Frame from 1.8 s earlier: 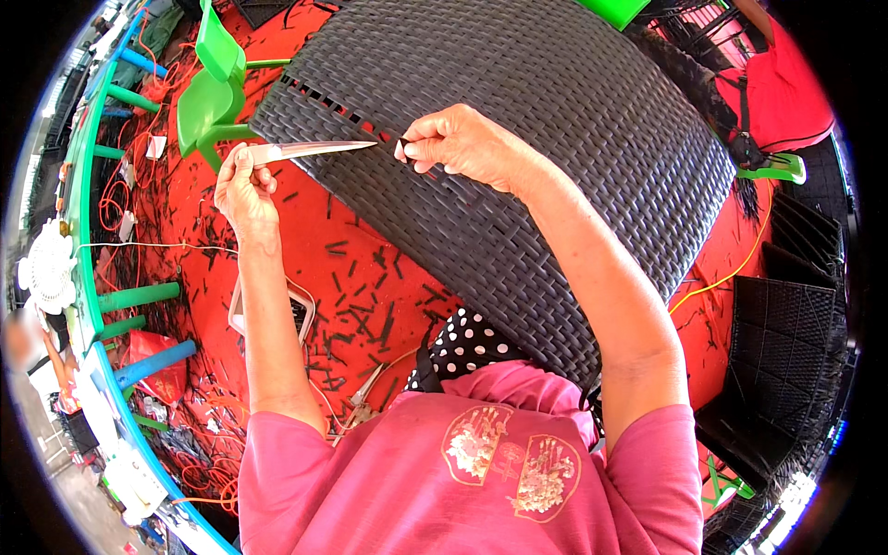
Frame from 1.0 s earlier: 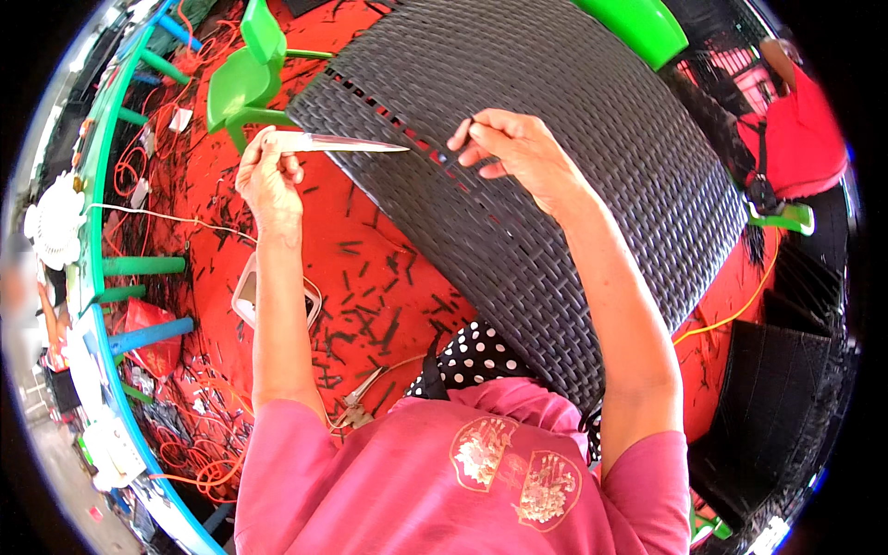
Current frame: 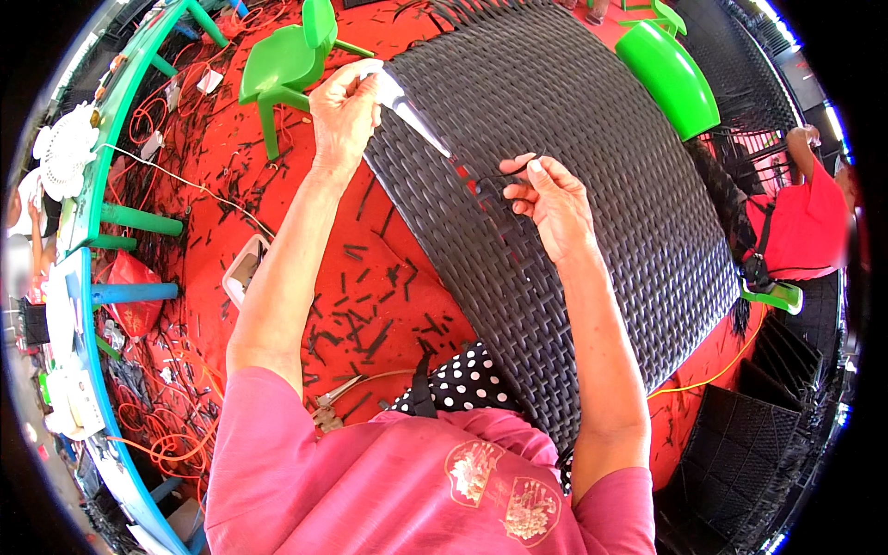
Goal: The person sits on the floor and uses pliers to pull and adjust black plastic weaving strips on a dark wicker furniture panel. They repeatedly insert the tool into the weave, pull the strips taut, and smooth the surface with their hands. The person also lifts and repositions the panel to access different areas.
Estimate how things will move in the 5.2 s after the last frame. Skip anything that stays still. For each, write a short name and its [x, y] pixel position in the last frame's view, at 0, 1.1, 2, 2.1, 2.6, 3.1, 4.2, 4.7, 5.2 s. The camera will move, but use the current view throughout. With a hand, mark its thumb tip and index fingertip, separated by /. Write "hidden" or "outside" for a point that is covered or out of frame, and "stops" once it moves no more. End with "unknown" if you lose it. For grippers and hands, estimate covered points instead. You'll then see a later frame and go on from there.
pointed metal weaving tool: [411, 115] [424, 129] [402, 129] [400, 130] [368, 89] [405, 107] [424, 102] [423, 102] [405, 92]
long black plastic weaving strip: [520, 172] [468, 177] [458, 155] [462, 154] [476, 124] [458, 142] [447, 145] [446, 144] [437, 122]
left hand: [378, 74]/[381, 63] [394, 94]/[394, 98] [357, 102]/[361, 100] [351, 105]/[356, 101] [324, 60]/[325, 49] [362, 73]/[367, 76] [396, 60]/[389, 71] [390, 62]/[389, 63] [374, 58]/[379, 57]
right hand: [531, 163]/[518, 163] [474, 176]/[481, 185] [461, 159]/[459, 149] [462, 156]/[462, 151] [481, 117]/[474, 111] [462, 128]/[461, 127] [456, 145]/[458, 149] [451, 141]/[454, 144] [438, 128]/[442, 116]

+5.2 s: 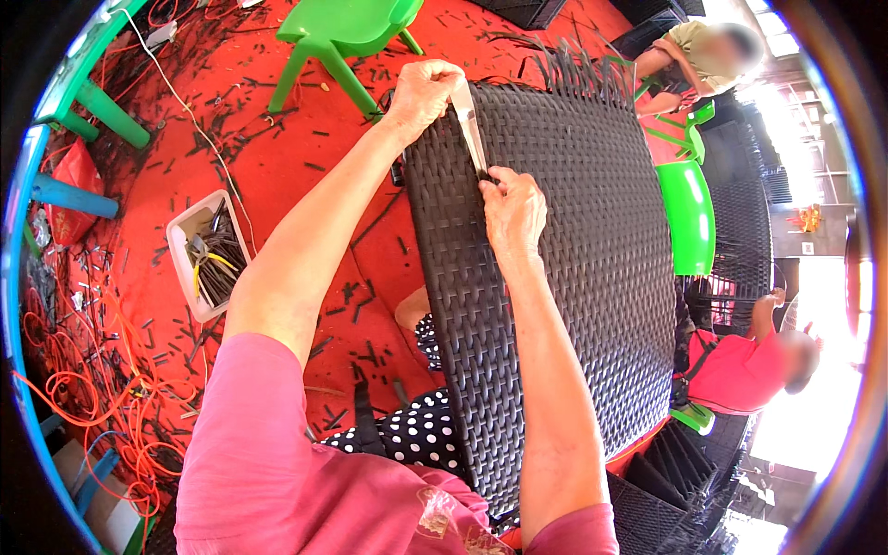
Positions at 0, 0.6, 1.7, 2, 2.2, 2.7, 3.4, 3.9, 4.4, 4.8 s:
pointed metal weaving tool: [470, 129] [326, 115] [469, 98] [463, 103] [464, 107] [476, 118] [471, 109] [443, 56] [450, 55] [451, 72]
long black plastic weaving strip: [487, 178] [494, 173] [508, 162] [495, 170] [494, 173] [484, 179] [480, 150] [492, 140] [521, 127] [507, 125]
left hand: [462, 77]/[465, 78] [231, 90]/[241, 89] [450, 35]/[456, 36] [444, 42]/[447, 44] [449, 47]/[448, 48] [474, 60]/[470, 58] [470, 66]/[470, 68] [413, 2]/[414, 3] outside [433, 23]/[429, 27]
right hand: [486, 185]/[495, 173] [500, 175]/[500, 175] [510, 162]/[507, 157] [502, 164]/[502, 166] [503, 170]/[502, 174] [491, 175]/[492, 178] [476, 150]/[492, 141] [496, 134]/[498, 139] [531, 124]/[521, 121] [517, 124]/[512, 118]

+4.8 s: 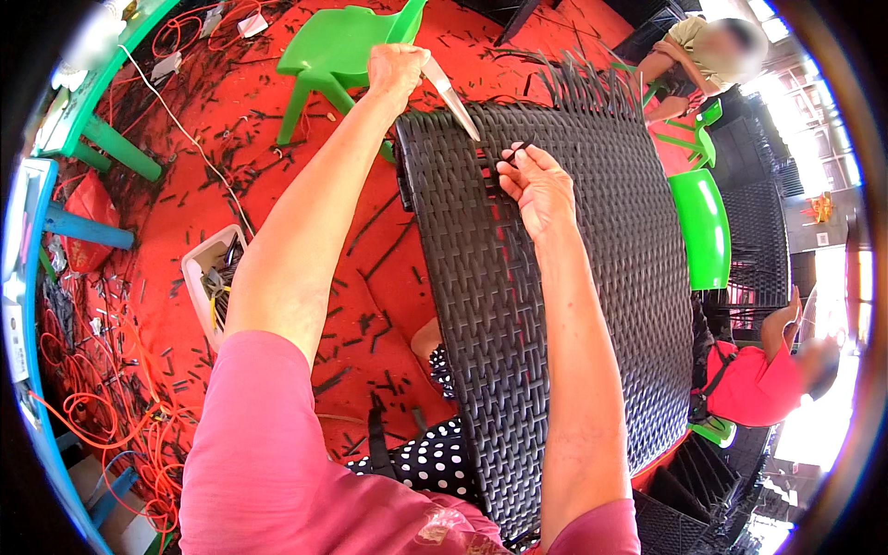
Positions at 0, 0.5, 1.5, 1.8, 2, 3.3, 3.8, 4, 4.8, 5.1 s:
dark woven wicker panel: [555, 289] [555, 289] [555, 289] [555, 289] [555, 289] [570, 291] [580, 301] [583, 295] [578, 304] [580, 304]
pointed metal weaving tool: [452, 100] [459, 107] [469, 109] [471, 111] [471, 112] hidden hidden hidden [349, 260] [368, 271]
long black plastic weaving strip: [511, 153] [489, 157] [474, 161] [473, 152] [477, 142] hidden hidden hidden hidden [453, 91]
left hand: [430, 50]/[427, 54] [437, 63]/[437, 70] [452, 54]/[454, 57] [458, 56]/[460, 58] [460, 60]/[464, 64] [465, 134]/[461, 133] [459, 133]/[447, 120] [442, 108]/[433, 101] [418, 171]/[400, 196] [421, 178]/[412, 201]
right hand: [520, 150]/[516, 145] [501, 157]/[500, 158] [491, 169]/[490, 173] [485, 160]/[495, 157] [480, 149]/[500, 136] [569, 375]/[583, 348] [562, 404]/[580, 381] [561, 405]/[578, 382] [599, 470]/[619, 468] [593, 470]/[601, 458]

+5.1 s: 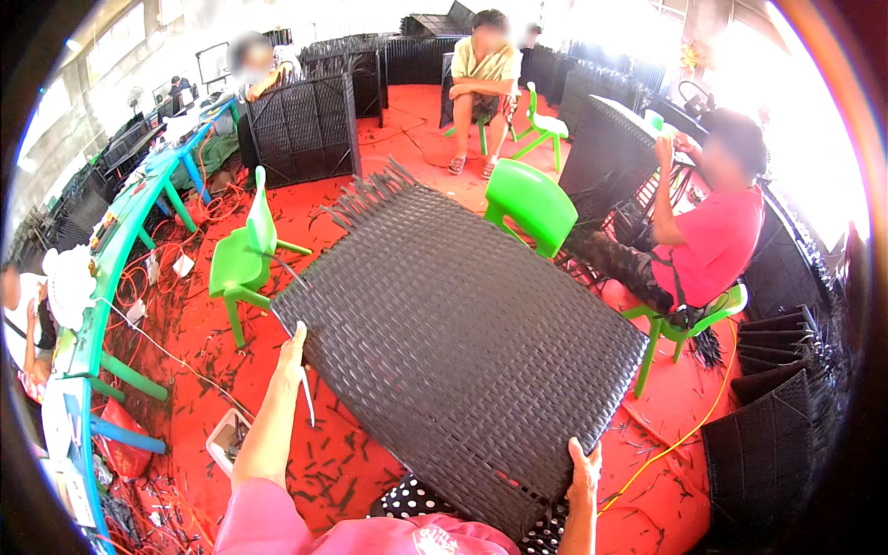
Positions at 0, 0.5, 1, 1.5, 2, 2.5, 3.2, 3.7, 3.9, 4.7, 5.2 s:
dark woven wicker panel: [455, 333] [463, 336] [463, 336] [464, 333] [451, 327] [446, 337] [461, 337] [466, 343] [453, 344] [459, 375] [457, 362]
pointed metal weaving tool: [307, 393] [322, 387] [332, 386] [340, 398] [331, 384] [337, 405] [273, 357] [294, 329] [238, 294] [263, 333] [264, 334]
long black plastic weaving strip: [284, 268] [284, 268] [284, 268] [284, 268] [284, 268] [284, 268] [284, 268] [266, 258] [241, 250] [546, 485] [589, 505]
left hand: [302, 322]/[311, 339] [309, 319]/[319, 332] [316, 319]/[327, 329] [323, 329]/[335, 340] [314, 311]/[323, 318] [313, 333]/[324, 346] [287, 294]/[279, 304] [292, 269]/[287, 272] [235, 234]/[230, 239] [285, 273]/[280, 275] [279, 270]/[273, 275]
right hand: [576, 443]/[586, 429] [596, 421]/[599, 413] [628, 388]/[621, 385] [634, 388]/[632, 379] [619, 399]/[621, 395] [604, 413]/[607, 403] [607, 415]/[615, 408] [608, 416]/[630, 410] [602, 426]/[626, 420] [603, 434]/[603, 431] [620, 517]/[624, 510]

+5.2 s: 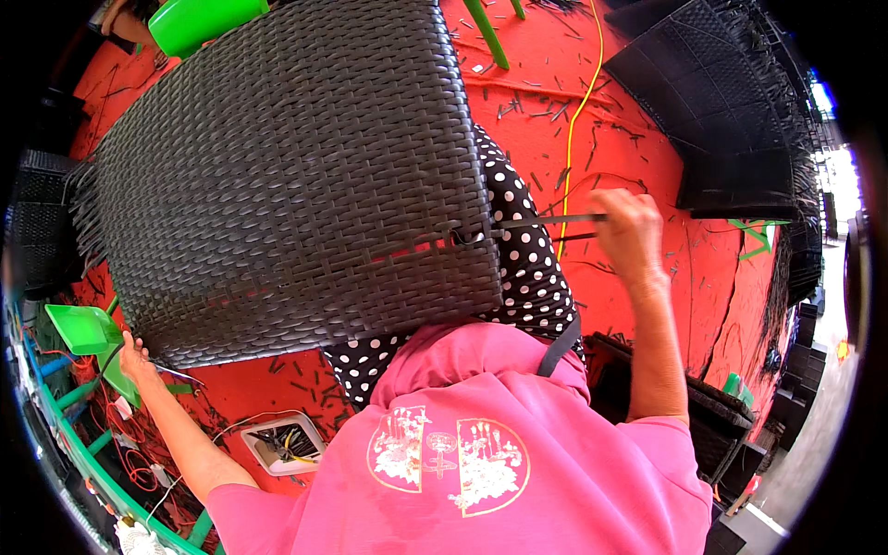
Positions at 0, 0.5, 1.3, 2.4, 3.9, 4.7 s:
dark woven wicker panel: [298, 187] [299, 182] [302, 187] [309, 196] [280, 211] [306, 202]
pointed metal weaving tool: [175, 373] [173, 371] [176, 374] [177, 378] [168, 384] [197, 412]
long black plastic weaving strip: [548, 219] [552, 223] [483, 234] [508, 204] [510, 210] [519, 204]
left hand: [123, 329]/[127, 336] [124, 327]/[129, 336] [125, 331]/[130, 339] [127, 333]/[132, 337] [116, 341]/[119, 346] [151, 345]/[151, 342]
right hand: [598, 215]/[596, 204] [661, 251]/[670, 202] [508, 237]/[502, 225] [508, 227]/[506, 217] [464, 268]/[523, 199] [461, 277]/[499, 235]

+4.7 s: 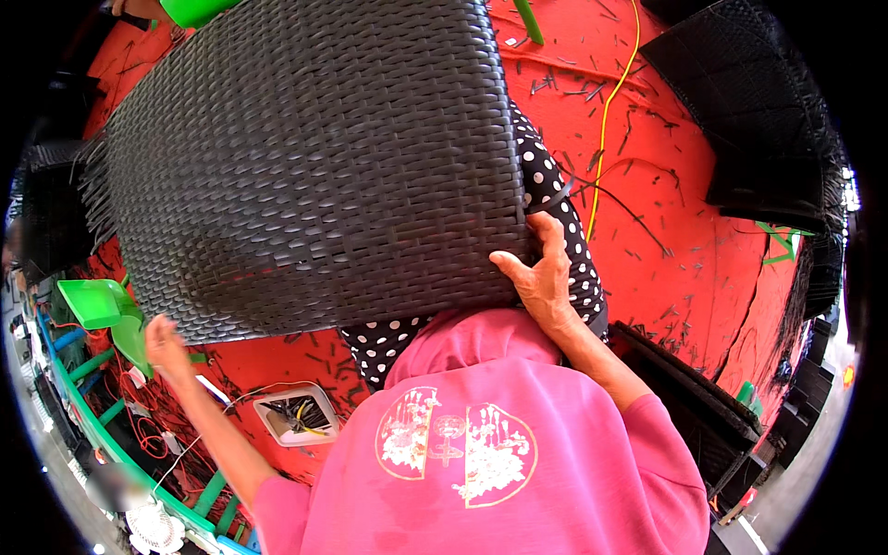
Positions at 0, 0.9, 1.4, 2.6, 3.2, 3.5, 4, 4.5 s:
dark woven wicker panel: [326, 173] [327, 167] [325, 162] [309, 175] [309, 178] [305, 184] [294, 188] [296, 188]
pointed metal weaving tool: [209, 387] [364, 336] [369, 332] [321, 313] [318, 285] [305, 309] [287, 346] [289, 346]
left hand: [164, 321]/[163, 317] [452, 256]/[452, 225] [455, 243]/[454, 220] [411, 229]/[399, 234] [419, 221]/[406, 226] [342, 265]/[326, 254] [392, 321]/[356, 249] [404, 325]/[359, 241]
right hand: [488, 258]/[531, 217] [495, 294]/[489, 222] [503, 286]/[487, 222] [469, 215]/[474, 215] [459, 219]/[465, 213] [456, 234]/[459, 223] [429, 319]/[404, 254] [434, 312]/[399, 254]

